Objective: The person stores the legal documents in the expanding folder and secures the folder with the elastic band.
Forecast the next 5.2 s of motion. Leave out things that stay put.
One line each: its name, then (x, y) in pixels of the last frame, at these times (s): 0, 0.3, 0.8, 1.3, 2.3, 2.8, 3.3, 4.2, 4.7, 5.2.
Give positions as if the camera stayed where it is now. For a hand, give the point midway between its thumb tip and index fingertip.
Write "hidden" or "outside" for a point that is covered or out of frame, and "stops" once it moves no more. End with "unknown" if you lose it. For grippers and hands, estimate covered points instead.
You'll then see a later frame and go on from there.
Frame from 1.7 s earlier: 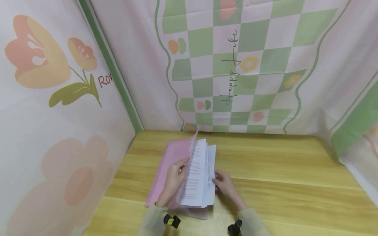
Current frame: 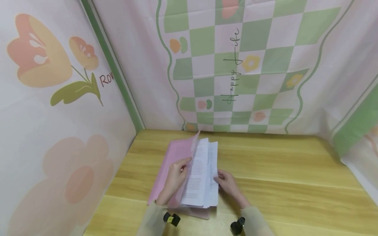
left hand: (196, 162) (198, 164) (199, 164) (199, 164) (201, 165) (206, 169) (213, 178) (175, 175) (173, 178) (175, 180)

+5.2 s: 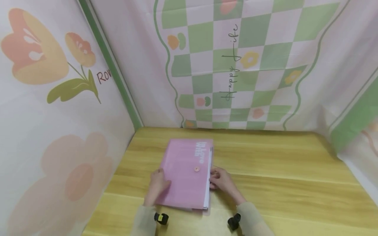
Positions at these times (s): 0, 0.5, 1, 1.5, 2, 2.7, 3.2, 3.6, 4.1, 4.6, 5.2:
pink expanding folder: (185, 173) (185, 174) (187, 174) (191, 175) (197, 176) stops
left hand: (174, 177) (179, 178) (183, 180) (188, 181) (196, 184) (204, 188) (202, 186) stops
right hand: (218, 176) (231, 171) (233, 175) (230, 171) (229, 170) (223, 172) (219, 174) (217, 173) (215, 173) stops

